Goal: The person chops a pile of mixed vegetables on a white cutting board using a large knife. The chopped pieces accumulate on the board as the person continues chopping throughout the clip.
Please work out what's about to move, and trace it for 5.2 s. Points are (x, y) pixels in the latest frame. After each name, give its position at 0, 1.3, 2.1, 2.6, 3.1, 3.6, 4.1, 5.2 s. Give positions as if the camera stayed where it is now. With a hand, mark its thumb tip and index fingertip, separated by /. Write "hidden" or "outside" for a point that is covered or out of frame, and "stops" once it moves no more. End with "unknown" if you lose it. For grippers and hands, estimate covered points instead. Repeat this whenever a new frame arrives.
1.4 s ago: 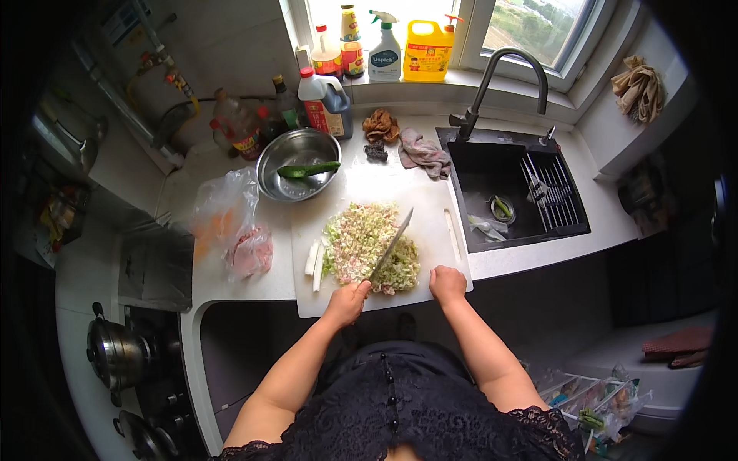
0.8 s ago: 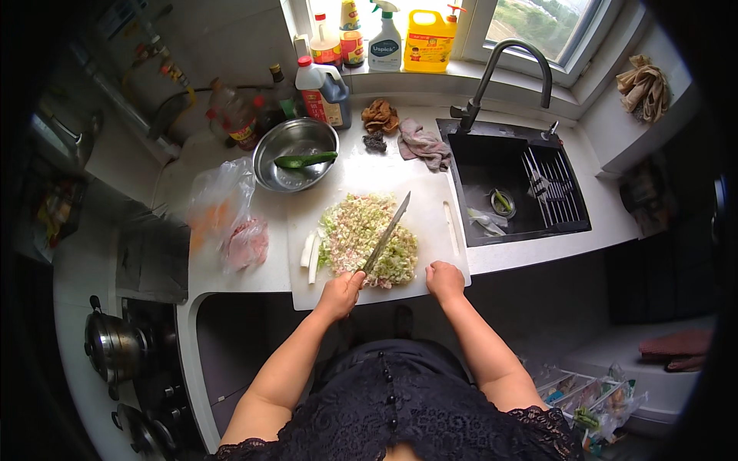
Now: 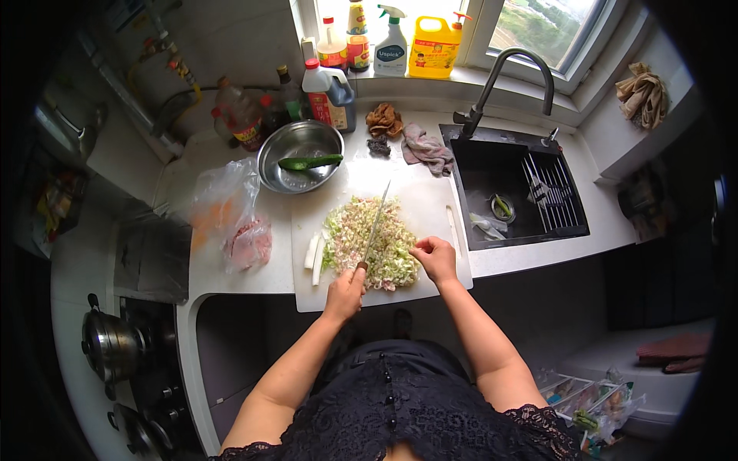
cleaver with wooden handle: (376, 225) (432, 280) (387, 233) (367, 221) (369, 228) stops
pile of chopped vegetables and meat: (371, 242) (371, 242) (359, 230) (368, 240) stops
left hand: (364, 272)/(362, 282) (376, 303)/(373, 297) (341, 257)/(345, 278) (325, 261)/(326, 276) (342, 278)/(333, 280) (339, 274)/(327, 285) (348, 279)/(335, 288) (345, 276)/(333, 287)
right hand: (413, 250)/(417, 247) (419, 304)/(417, 312) (343, 259)/(358, 263) (404, 255)/(408, 249) (428, 266)/(434, 258) stops

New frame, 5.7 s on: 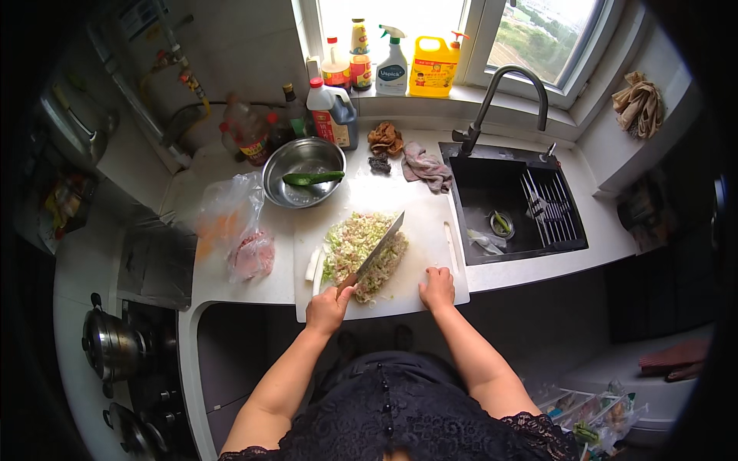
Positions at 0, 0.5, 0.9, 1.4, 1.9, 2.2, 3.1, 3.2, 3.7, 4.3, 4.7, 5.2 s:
cleaver with wooden handle: (378, 248) (370, 248) (374, 245) (377, 248) (369, 248) (362, 247) (365, 248) (366, 246) (372, 249) (378, 249) (375, 248) (371, 252)

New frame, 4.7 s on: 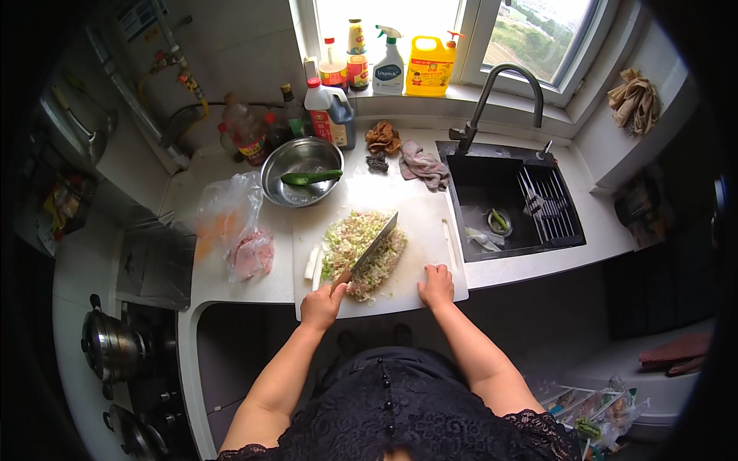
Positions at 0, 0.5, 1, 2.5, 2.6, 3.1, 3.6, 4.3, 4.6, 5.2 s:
cleaver with wooden handle: (374, 245) (370, 249) (373, 248) (360, 237) (359, 240) (364, 239) stops

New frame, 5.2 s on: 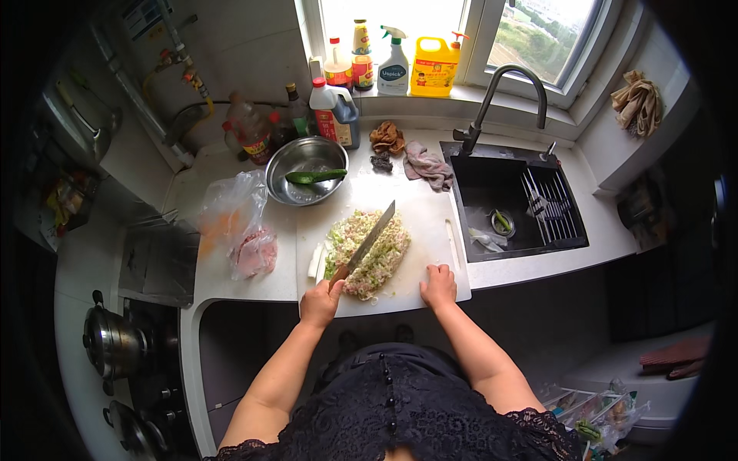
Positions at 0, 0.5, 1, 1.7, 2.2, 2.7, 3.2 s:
cleaver with wooden handle: (370, 239) (371, 242) (372, 242) (375, 244) (379, 235) (395, 215) (374, 244)
left hand: (342, 282)/(330, 292) (342, 281)/(329, 291) (343, 280)/(330, 290) (344, 283)/(331, 292) (352, 281)/(342, 288) (404, 302)/(398, 276) (353, 306)/(345, 308)
right hand: (423, 284)/(430, 268) (422, 284)/(430, 268) (422, 284)/(430, 269) (423, 284)/(430, 268) (404, 274)/(409, 270) (403, 268)/(405, 269) (399, 268)/(418, 272)

